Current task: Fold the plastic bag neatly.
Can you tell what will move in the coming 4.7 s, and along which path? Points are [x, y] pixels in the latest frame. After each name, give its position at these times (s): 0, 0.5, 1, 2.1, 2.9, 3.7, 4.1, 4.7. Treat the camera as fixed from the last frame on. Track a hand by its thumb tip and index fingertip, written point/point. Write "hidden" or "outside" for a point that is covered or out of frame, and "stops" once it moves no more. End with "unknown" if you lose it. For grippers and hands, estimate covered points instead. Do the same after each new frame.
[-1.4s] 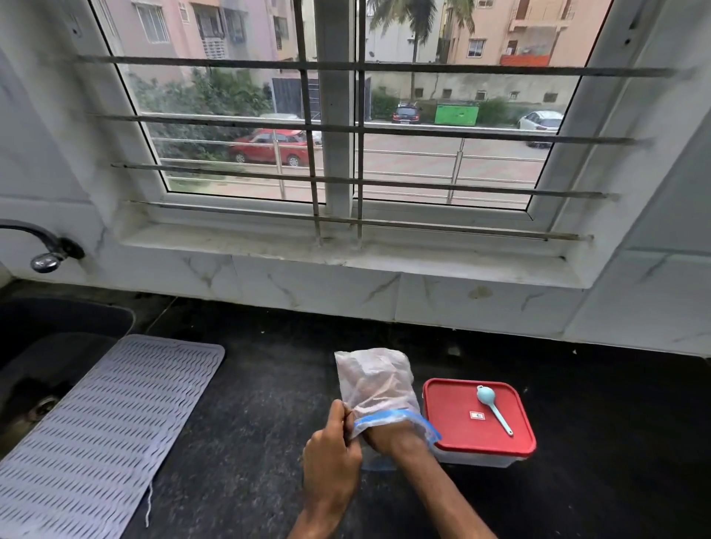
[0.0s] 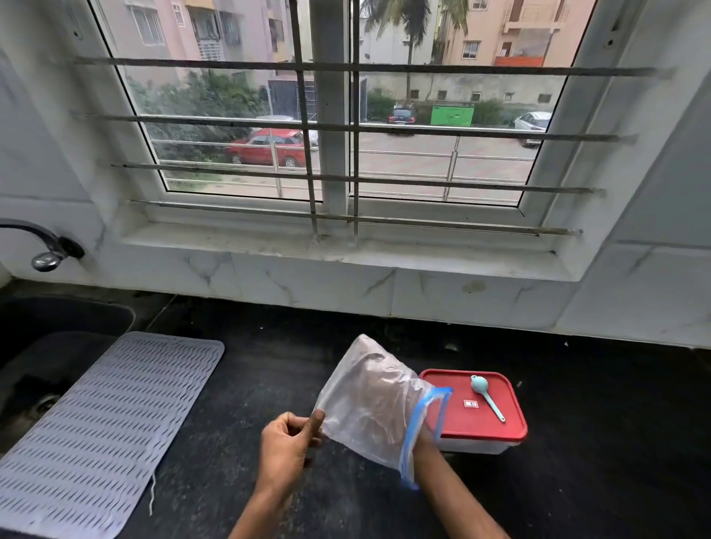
clear zip bag with blue seal: [378, 406] [350, 415] [360, 411] [343, 397] [351, 413] [341, 427] [341, 444] [344, 446]
left hand: [324, 413]/[312, 433] [306, 356]/[336, 383] [316, 348]/[342, 367] [283, 387]/[275, 378] [341, 353]/[345, 351] [320, 361]/[317, 339] [337, 440]/[335, 407] [342, 427]/[340, 403]

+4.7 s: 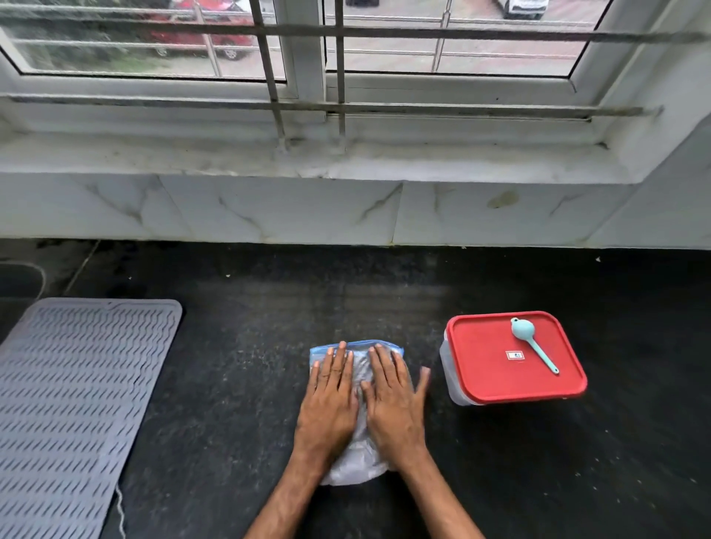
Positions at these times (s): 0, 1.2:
left hand: [353, 392]/[345, 361] [359, 407]/[346, 371]
right hand: [367, 384]/[374, 353] [376, 393]/[390, 359]

